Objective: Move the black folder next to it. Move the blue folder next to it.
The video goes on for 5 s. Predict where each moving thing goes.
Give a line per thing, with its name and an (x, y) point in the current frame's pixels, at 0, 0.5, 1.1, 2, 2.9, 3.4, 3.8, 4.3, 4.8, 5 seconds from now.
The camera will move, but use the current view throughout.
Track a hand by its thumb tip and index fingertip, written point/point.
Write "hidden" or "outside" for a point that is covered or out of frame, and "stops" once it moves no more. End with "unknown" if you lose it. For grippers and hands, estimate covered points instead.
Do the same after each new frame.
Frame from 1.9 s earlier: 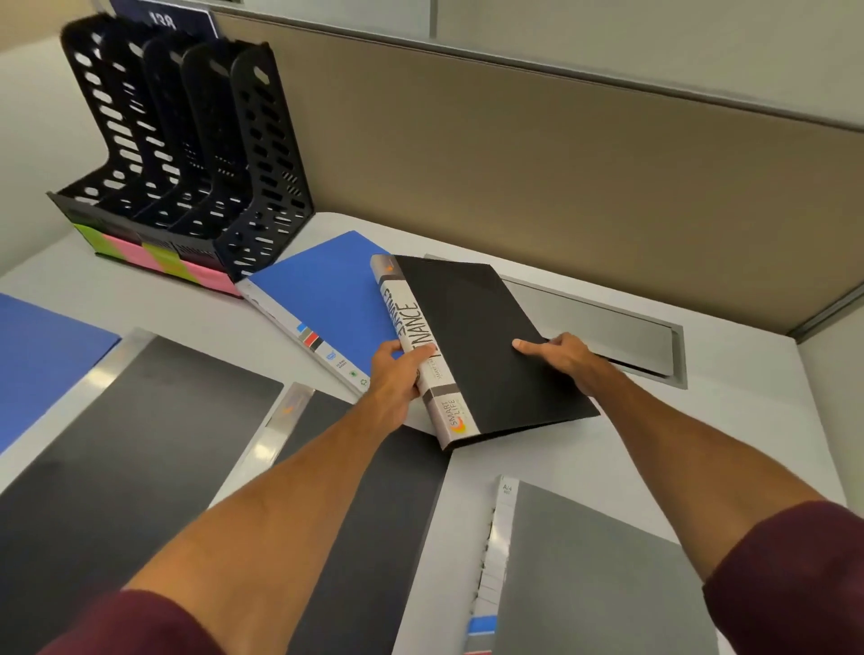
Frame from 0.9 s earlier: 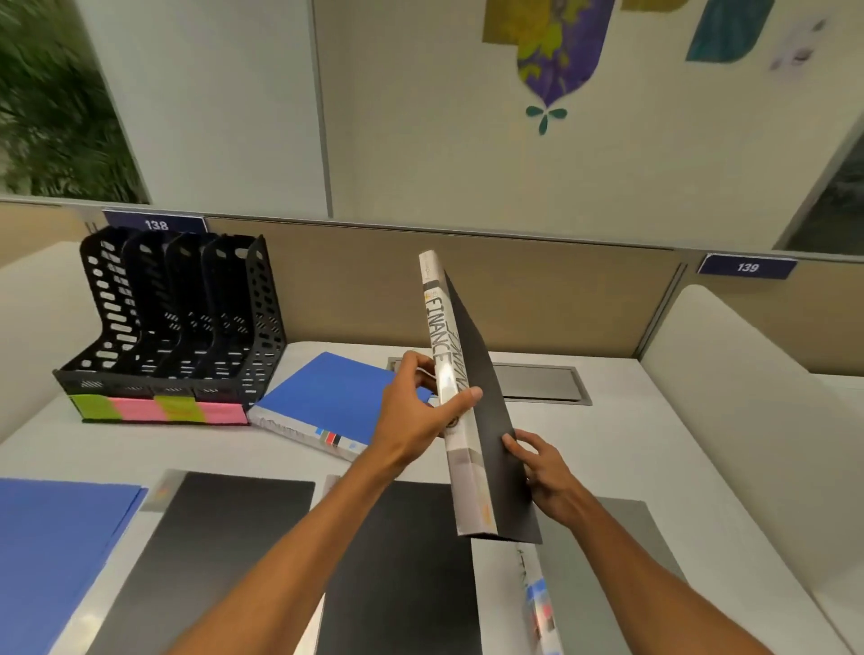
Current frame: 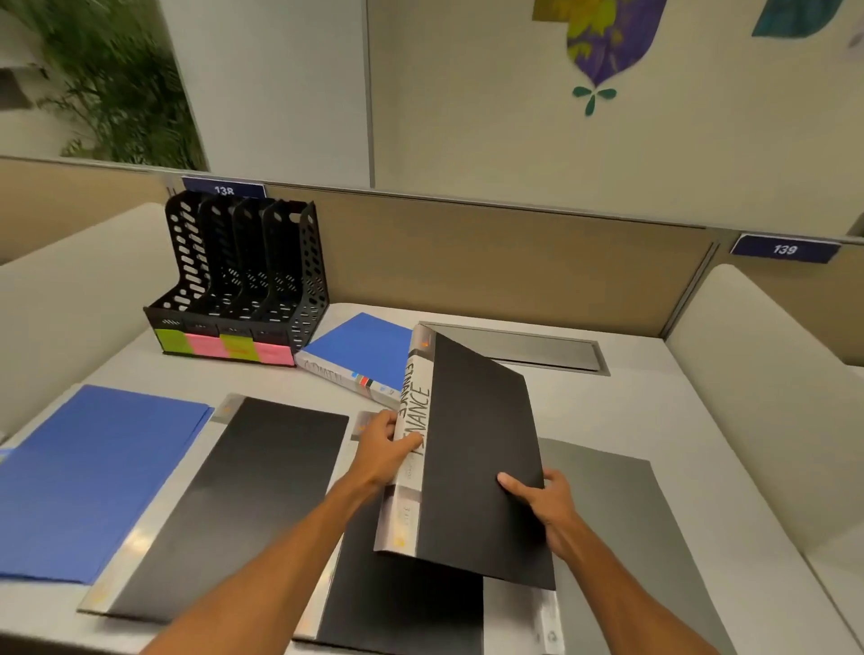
black FINANCE folder: (468, 456) (425, 506) (401, 526) (409, 512) stops
blue ADMIN folder: (362, 352) (362, 352) (362, 352) (362, 352) (372, 358) (379, 362) (390, 339) (406, 320) (428, 380) (443, 402)
left hand: (420, 431)/(411, 420) (360, 498)/(358, 484) (332, 524)/(332, 512) (367, 397)/(336, 375) (348, 360)/(333, 378) (347, 362)/(332, 380) (353, 350)/(347, 354) (350, 317)/(348, 310) (368, 361)/(365, 352) (385, 371)/(375, 360)
right hand: (495, 478)/(528, 473) (457, 522)/(502, 506) (440, 546)/(476, 534) (417, 398)/(444, 371) (395, 342)/(413, 329) (391, 349)/(414, 330) (407, 322)/(427, 312) (428, 308)/(454, 295) (457, 376)/(495, 367) (466, 402)/(513, 397)

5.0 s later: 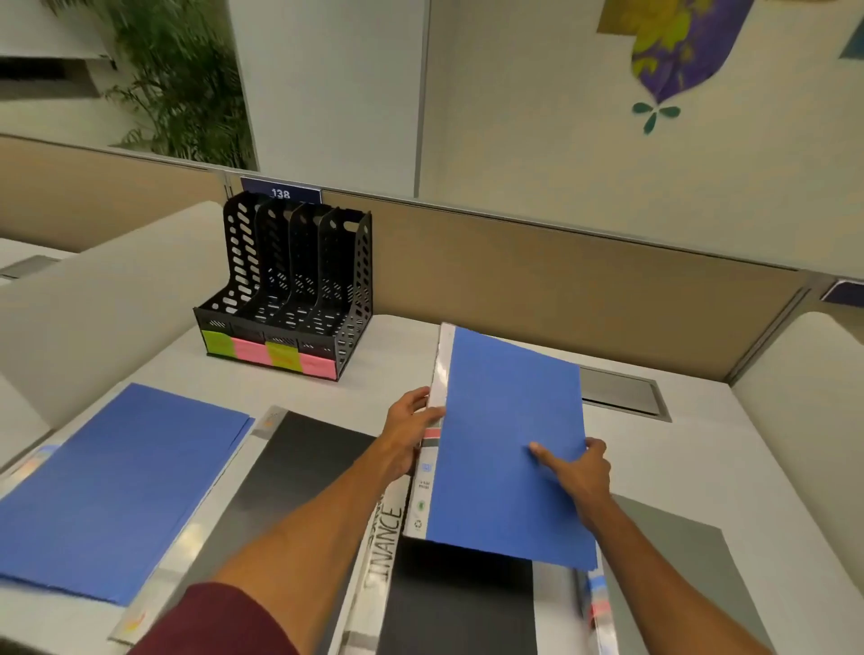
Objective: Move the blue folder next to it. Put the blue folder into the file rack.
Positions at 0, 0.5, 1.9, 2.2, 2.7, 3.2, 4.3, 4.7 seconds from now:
blue ADMIN folder: (506, 446) (573, 427) (584, 576) (637, 601) (643, 604) (641, 556) stops
left hand: (447, 407)/(434, 391) (573, 406)/(547, 363) (534, 547)/(527, 528) (595, 578)/(586, 555) (624, 587)/(604, 566) (627, 578)/(582, 534) (204, 619)/(173, 562) (48, 637)/(17, 582)
right hand: (531, 448)/(579, 444) (601, 460)/(610, 464) (653, 612)/(690, 586) (727, 648)/(739, 621) outside/(768, 630) (730, 625)/(747, 602) (237, 625)/(282, 543) (90, 628)/(152, 541)

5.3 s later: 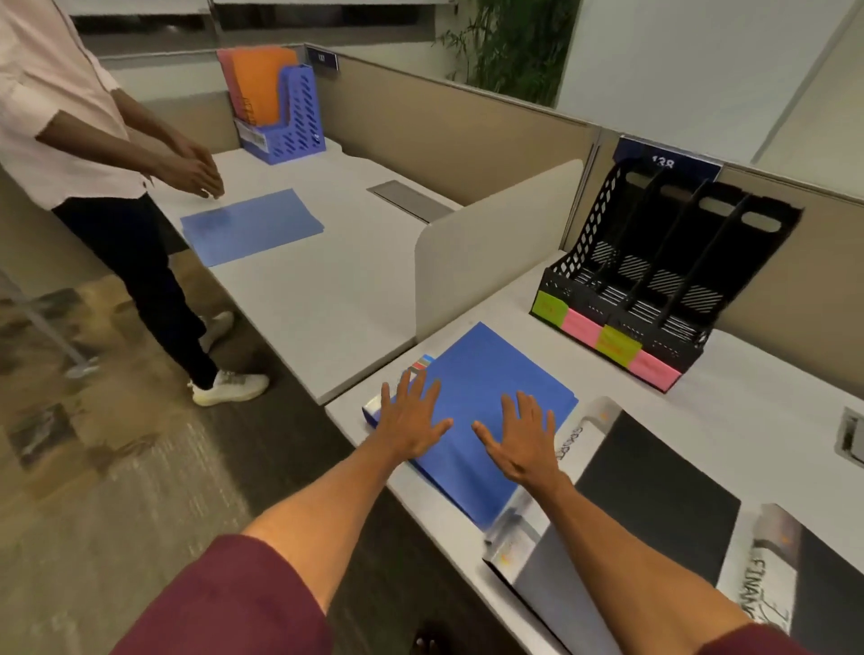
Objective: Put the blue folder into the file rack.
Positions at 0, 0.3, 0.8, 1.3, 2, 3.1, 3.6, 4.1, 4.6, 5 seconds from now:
blue HR folder: (475, 416) (475, 416) (475, 416) (476, 419) (487, 388) (570, 201) (612, 201) (622, 188) (627, 186) (630, 181)
left hand: (450, 417)/(435, 376) (452, 382)/(439, 346) (442, 371)/(432, 342) (442, 371)/(431, 355) (455, 327)/(455, 324) (576, 213)/(568, 157) (609, 232)/(602, 172) (556, 245)/(553, 233) (559, 263)/(562, 251) (554, 269)/(561, 255)
right hand: (476, 420)/(504, 392) (475, 395)/(506, 373) (487, 407)/(533, 414) (481, 422)/(533, 445) (486, 381)/(526, 411) (581, 148)/(611, 146) (592, 181)/(656, 131) (601, 182)/(658, 147) (597, 193)/(647, 167) (596, 196)/(639, 171)

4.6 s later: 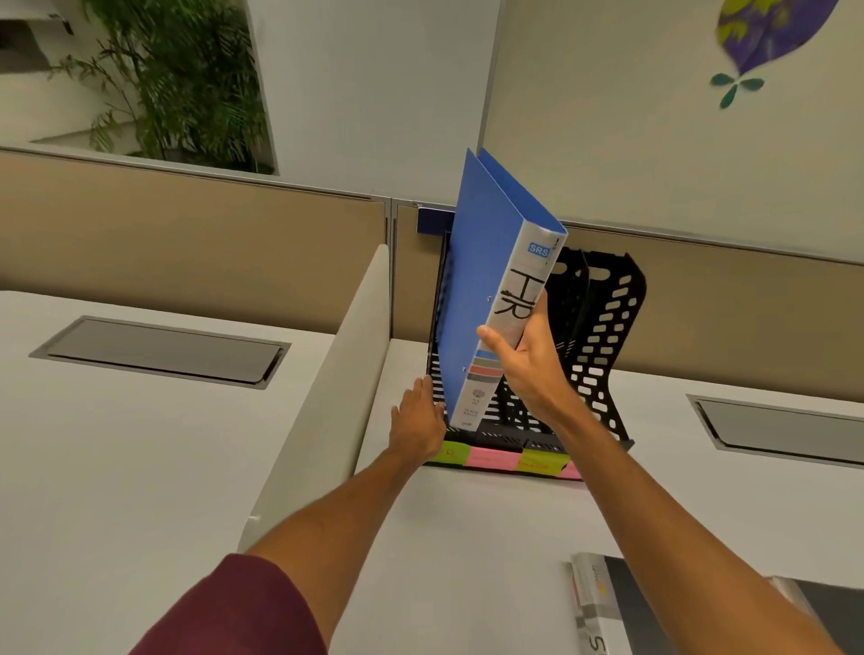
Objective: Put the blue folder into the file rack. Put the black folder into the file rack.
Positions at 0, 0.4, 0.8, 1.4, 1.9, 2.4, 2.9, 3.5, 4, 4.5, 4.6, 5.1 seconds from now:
blue HR folder: (494, 294) (490, 284) (483, 288) (482, 286) (485, 286) (485, 313) (505, 280) (491, 290) (469, 337) stops
left hand: (439, 401)/(428, 377) (435, 409)/(428, 380) (437, 408)/(429, 380) (437, 406)/(425, 382) (436, 406)/(423, 381) (437, 407)/(421, 383) (437, 409)/(425, 382) (436, 414)/(425, 383) (438, 408)/(426, 385) (456, 446)/(429, 414) (470, 464)/(440, 424) (549, 634)/(507, 558)
right hand: (479, 328)/(521, 276) (473, 326)/(509, 279) (464, 348)/(504, 301) (466, 334)/(508, 285) (471, 333)/(512, 291) (477, 318)/(516, 280) (495, 324)/(544, 290) (474, 332)/(520, 298) (455, 391)/(489, 354) (498, 453)/(522, 415) (513, 477)/(536, 435) (574, 642)/(594, 573)

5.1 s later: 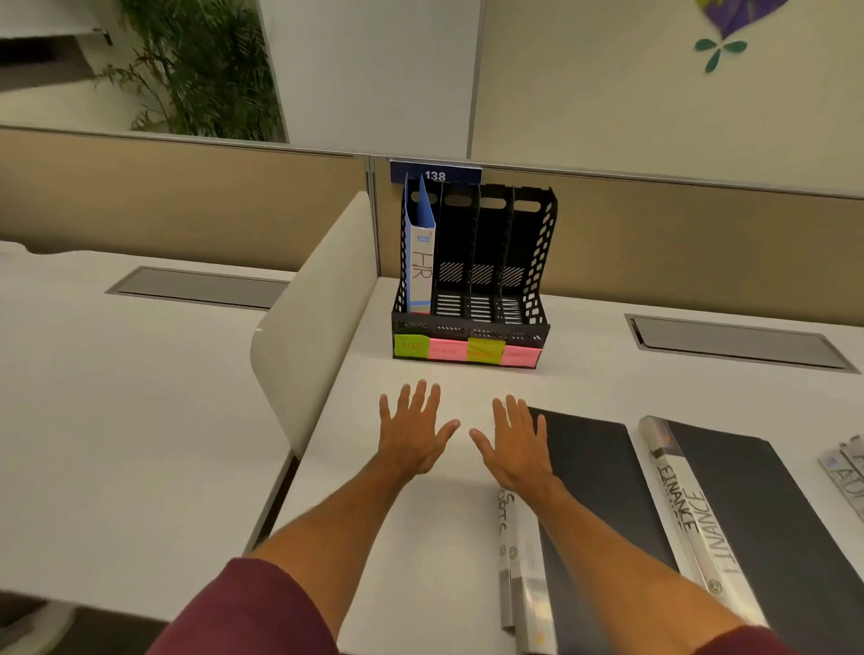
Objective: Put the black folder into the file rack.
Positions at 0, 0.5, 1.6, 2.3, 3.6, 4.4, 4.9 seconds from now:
black SPORTS folder: (597, 506) (597, 506) (563, 517) (534, 487) (506, 224) (474, 183) (453, 236)
left hand: (454, 418)/(434, 382) (489, 496)/(468, 447) (552, 528)/(514, 485) (521, 486)/(496, 451) (449, 255)/(442, 230) (442, 219)/(435, 202) (442, 208)/(434, 200)
right hand: (473, 427)/(497, 396) (507, 500)/(537, 467) (616, 549)/(644, 523) (574, 513)/(594, 495) (487, 219)/(505, 187) (461, 206)/(478, 177) (436, 260)/(453, 232)

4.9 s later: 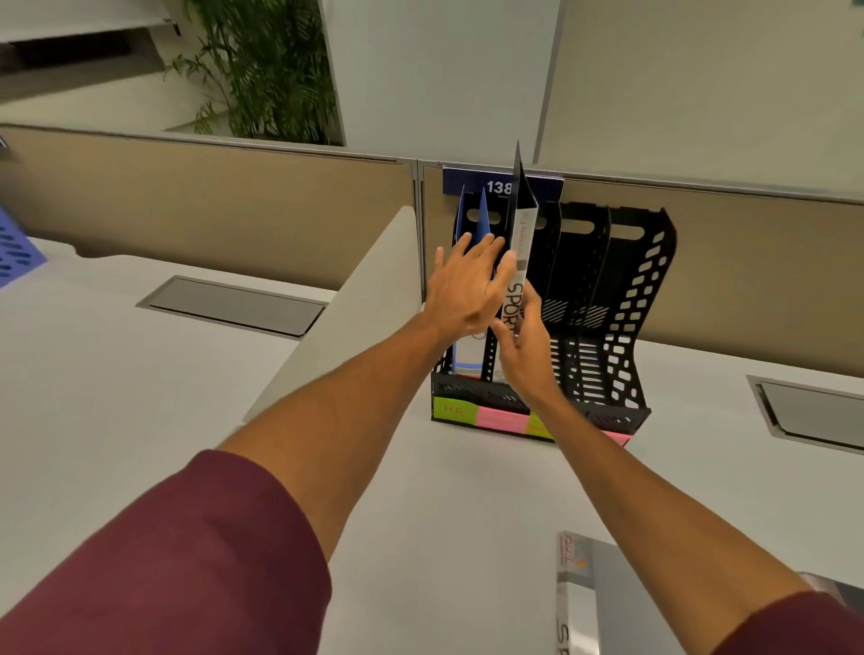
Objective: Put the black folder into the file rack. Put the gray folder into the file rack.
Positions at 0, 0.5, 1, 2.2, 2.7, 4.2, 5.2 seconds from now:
black SPORTS folder: (518, 270) (499, 296) (553, 289) (553, 289) (553, 289) (553, 289) (504, 320)
gray SPORTS folder: (607, 601) (607, 601) (607, 601) (607, 601) (606, 626) (616, 361) (546, 251)
left hand: (508, 253)/(498, 234) (519, 263)/(482, 224) (505, 385)/(473, 315) outside/(542, 629) outside (845, 489)/(765, 392) (541, 271)/(540, 213)
right hand: (495, 317)/(521, 278) (483, 338)/(507, 298) (506, 407)/(528, 364) outside outside (744, 555)/(801, 389) (555, 315)/(601, 223)

